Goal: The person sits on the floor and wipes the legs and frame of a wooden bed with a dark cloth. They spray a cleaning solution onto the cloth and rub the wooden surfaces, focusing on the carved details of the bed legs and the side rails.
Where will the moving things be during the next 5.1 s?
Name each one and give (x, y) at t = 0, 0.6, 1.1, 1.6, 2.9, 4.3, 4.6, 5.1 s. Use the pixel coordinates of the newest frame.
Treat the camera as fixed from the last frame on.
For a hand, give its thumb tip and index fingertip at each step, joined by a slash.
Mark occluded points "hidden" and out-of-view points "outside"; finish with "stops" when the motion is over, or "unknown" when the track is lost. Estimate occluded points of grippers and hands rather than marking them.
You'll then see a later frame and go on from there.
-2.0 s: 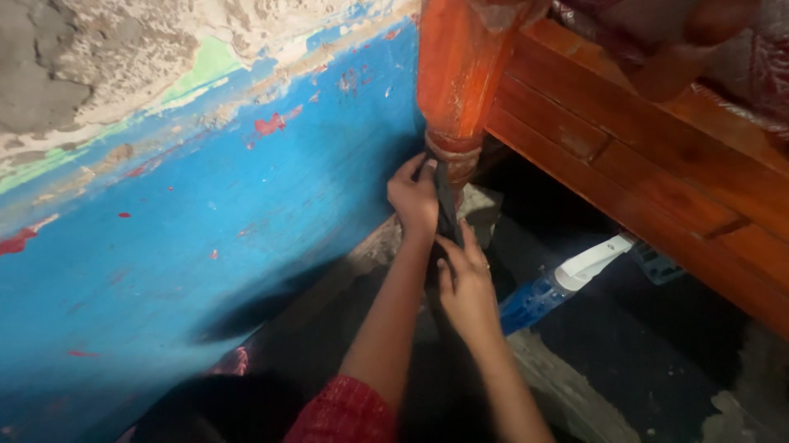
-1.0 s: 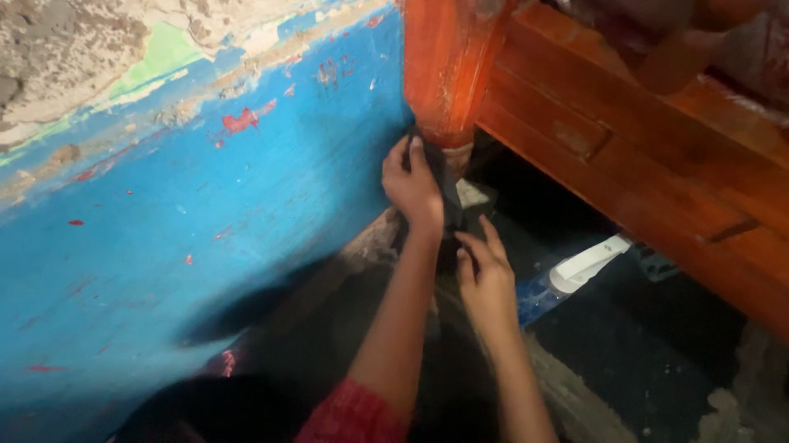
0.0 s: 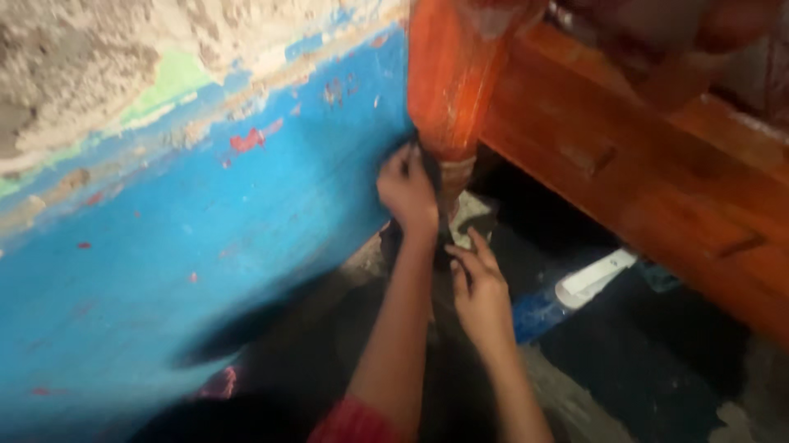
dark cloth: (436, 203) (443, 206) (440, 185) (441, 199) (447, 238) (465, 262) (467, 275) (458, 263)
left hand: (414, 148)/(410, 144) (417, 143)/(414, 138) (420, 146)/(418, 139) (414, 142)/(412, 135) (442, 222)/(453, 213) (443, 256)/(440, 234) (438, 252)/(443, 245) (434, 236)/(441, 235)
right hand: (456, 261)/(451, 244) (464, 269)/(460, 229) (447, 203)/(480, 163) (460, 249)/(464, 212) (462, 241)/(476, 209) (527, 236)/(506, 228) (545, 237)/(526, 232) (538, 241)/(517, 235)

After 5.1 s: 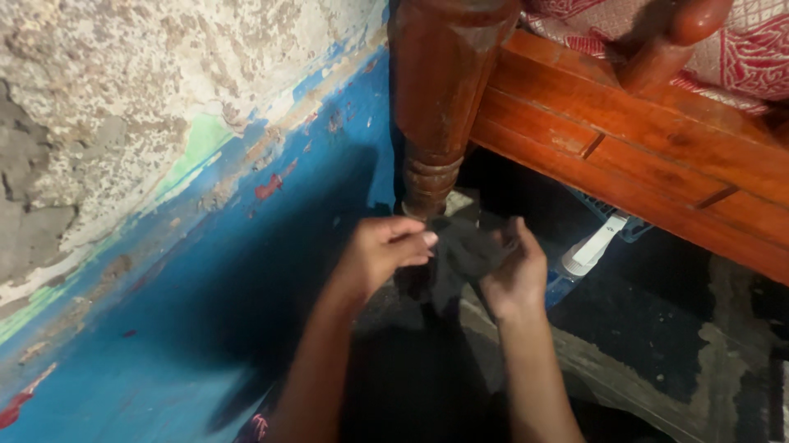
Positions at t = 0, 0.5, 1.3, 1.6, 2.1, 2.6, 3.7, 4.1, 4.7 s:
dark cloth: (454, 256) (430, 247) (444, 226) (444, 220) (450, 210) (436, 210) (426, 205) stops
left hand: (431, 237)/(435, 233) (426, 218)/(433, 228) (437, 184)/(432, 183) (437, 177)/(433, 179) (441, 166)/(436, 173) (422, 162)/(414, 168) (403, 156)/(401, 160) (410, 159)/(410, 162) (406, 167)/(405, 167)
right hand: (518, 221)/(498, 219) (444, 232)/(477, 202) (461, 174)/(460, 172) (464, 160)/(466, 163) (472, 149)/(476, 140) (463, 160)/(463, 164) (445, 175)/(448, 175) (459, 159)/(464, 163) (457, 159)/(459, 162)

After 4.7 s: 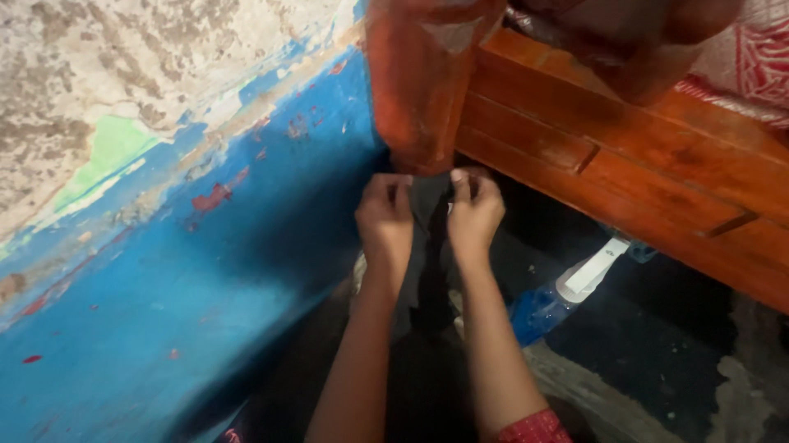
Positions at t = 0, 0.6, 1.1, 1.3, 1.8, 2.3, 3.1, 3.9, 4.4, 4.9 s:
dark cloth: (430, 221) (427, 223) (447, 220) (417, 232) (429, 222) (422, 226) (414, 238) (422, 226) (395, 298) (420, 246)
left hand: (403, 181)/(403, 181) (405, 177)/(401, 183) (436, 185)/(429, 190) (394, 202)/(394, 202) (403, 185)/(403, 186) (396, 189)/(396, 190) (384, 195)/(386, 194) (399, 198)/(399, 198) (395, 271)/(397, 269) (416, 265)/(414, 247)
right hand: (459, 173)/(461, 175) (459, 178)/(461, 181) (464, 169)/(465, 155) (443, 194)/(444, 195) (453, 170)/(456, 172) (448, 185)/(453, 189) (436, 200)/(441, 204) (449, 186)/(450, 190) (405, 287)/(407, 265) (452, 197)/(455, 193)

